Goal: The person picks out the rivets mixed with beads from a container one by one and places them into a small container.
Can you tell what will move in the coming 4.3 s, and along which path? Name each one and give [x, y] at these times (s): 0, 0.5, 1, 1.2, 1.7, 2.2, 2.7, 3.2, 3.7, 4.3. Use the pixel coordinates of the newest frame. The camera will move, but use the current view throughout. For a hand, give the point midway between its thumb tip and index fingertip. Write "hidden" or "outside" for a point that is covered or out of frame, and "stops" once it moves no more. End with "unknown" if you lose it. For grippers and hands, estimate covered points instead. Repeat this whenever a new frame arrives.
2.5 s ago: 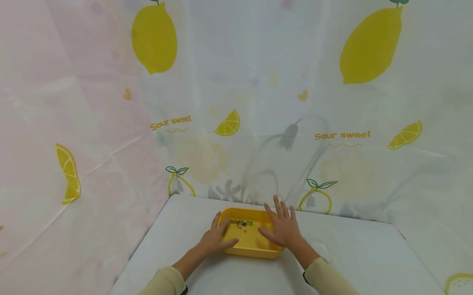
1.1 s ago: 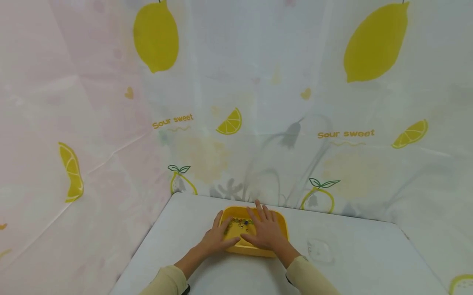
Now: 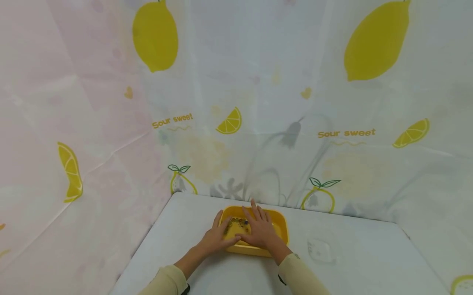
right hand: [235, 222] [236, 222] [239, 228] stops

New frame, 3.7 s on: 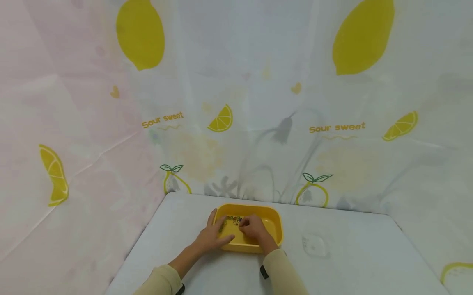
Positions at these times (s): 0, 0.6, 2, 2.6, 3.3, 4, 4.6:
small metal rivet: hidden [239, 224] [237, 221] [247, 217] [255, 214] [267, 217] [284, 217]
right hand: [236, 229] [236, 227] [234, 223] [242, 219] [251, 216] [264, 218] [281, 218]

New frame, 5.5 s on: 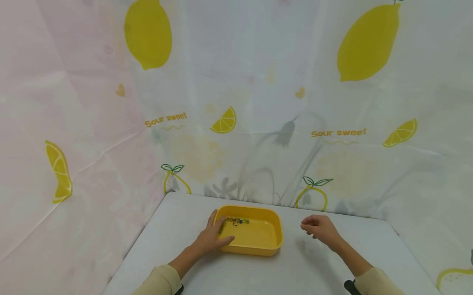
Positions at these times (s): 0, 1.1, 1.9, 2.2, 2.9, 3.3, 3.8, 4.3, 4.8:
small metal rivet: [301, 225] [310, 233] [311, 233] [315, 233] [316, 232] [318, 235] stops
right hand: [298, 227] [307, 235] [309, 235] [311, 235] [314, 235] stops

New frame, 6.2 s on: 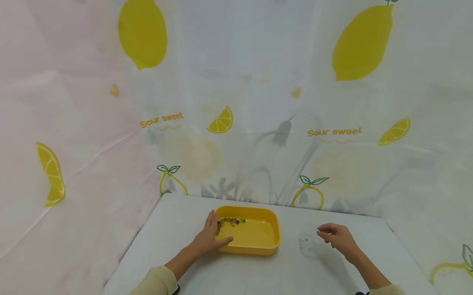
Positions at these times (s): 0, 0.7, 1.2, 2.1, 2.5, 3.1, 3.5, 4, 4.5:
right hand: [315, 232] [318, 223] [302, 224] [277, 219] [267, 218] [251, 219] [245, 219] [241, 220] [232, 221]

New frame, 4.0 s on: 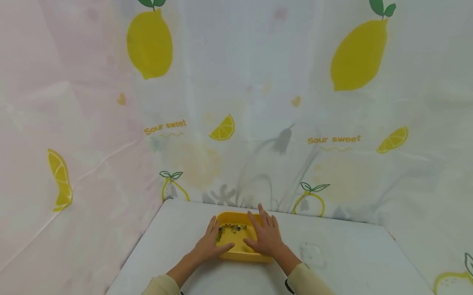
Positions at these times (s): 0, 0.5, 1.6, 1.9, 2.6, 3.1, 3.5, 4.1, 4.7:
small metal rivet: hidden hidden hidden hidden hidden hidden [233, 232] [233, 231] [253, 221]
right hand: [242, 226] [234, 227] [227, 233] [227, 236] [230, 235] [230, 237] [230, 234] [229, 231] [249, 224]

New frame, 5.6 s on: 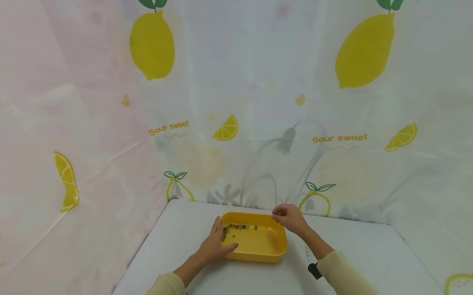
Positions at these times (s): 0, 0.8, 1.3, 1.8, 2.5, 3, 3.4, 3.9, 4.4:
small metal rivet: [272, 216] [285, 221] [295, 222] [307, 225] [318, 229] [320, 233] stops
right hand: [268, 217] [282, 223] [292, 225] [304, 227] [315, 231] [317, 235] stops

